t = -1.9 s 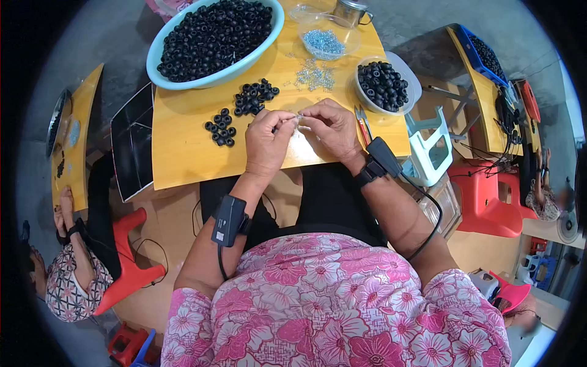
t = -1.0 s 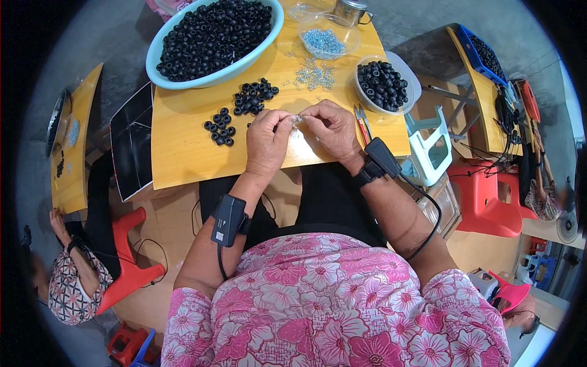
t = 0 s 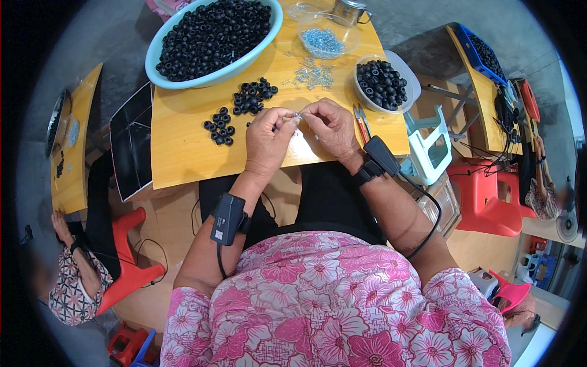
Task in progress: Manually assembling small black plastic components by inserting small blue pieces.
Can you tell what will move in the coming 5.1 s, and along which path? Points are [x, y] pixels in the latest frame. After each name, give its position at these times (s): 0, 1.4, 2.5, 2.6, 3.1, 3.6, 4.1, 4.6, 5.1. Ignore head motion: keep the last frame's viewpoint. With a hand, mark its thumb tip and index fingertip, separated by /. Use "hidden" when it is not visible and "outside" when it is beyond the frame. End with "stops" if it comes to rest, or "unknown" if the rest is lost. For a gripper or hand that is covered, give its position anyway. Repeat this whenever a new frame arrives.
left hand: [296, 122]/[292, 117] [289, 117]/[287, 121] [288, 121]/[288, 116] [287, 120]/[287, 116] [287, 114]/[285, 116] [288, 115]/[287, 121] [287, 115]/[289, 114] [294, 125]/[291, 118] [291, 122]/[287, 117]

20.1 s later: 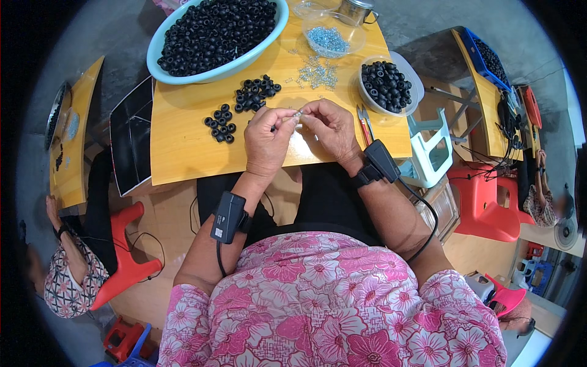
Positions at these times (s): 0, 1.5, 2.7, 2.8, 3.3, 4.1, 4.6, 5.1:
small metal spring: hidden hidden [313, 105] [312, 107] [309, 117] [303, 133] [288, 155] [270, 180]
black plastic ring housing: [273, 128] [274, 127] [268, 131] [267, 139] [264, 181] [268, 182] stops
left hand: [294, 122]/[292, 115] [294, 120]/[292, 114] [280, 119]/[283, 117] [277, 117]/[282, 115] [276, 180]/[283, 174] [276, 199]/[284, 190] [265, 187]/[272, 174] [264, 185]/[267, 172]
right hand: [305, 119]/[305, 115] [308, 118]/[305, 114] [320, 107]/[317, 103] [320, 104]/[317, 101] [323, 104]/[320, 100] [314, 137]/[312, 130] [314, 133]/[312, 130] [282, 178]/[277, 173]

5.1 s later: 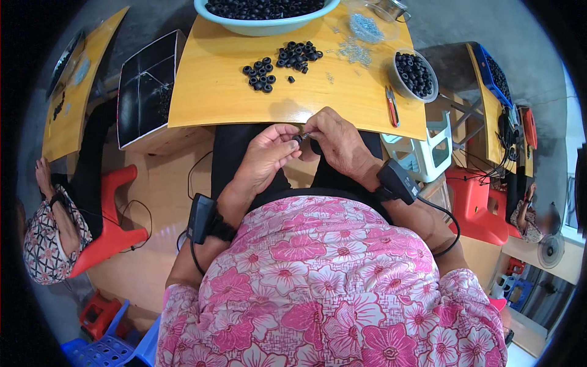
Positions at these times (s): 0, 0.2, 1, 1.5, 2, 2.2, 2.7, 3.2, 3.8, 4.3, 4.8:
small black plastic insert: [291, 79] [291, 79] [291, 79] [291, 79] [291, 79] [291, 82] [306, 118] [308, 139] [306, 139] [307, 143] [307, 145]
right hand: [315, 136]/[313, 129] [311, 139]/[308, 129] [308, 139]/[304, 126] [311, 147]/[299, 138] [299, 86]/[298, 78] [294, 89]/[296, 84] [310, 121]/[307, 117] [313, 136]/[306, 131] [313, 135]/[308, 133] [311, 137]/[306, 134] [309, 142]/[306, 137]

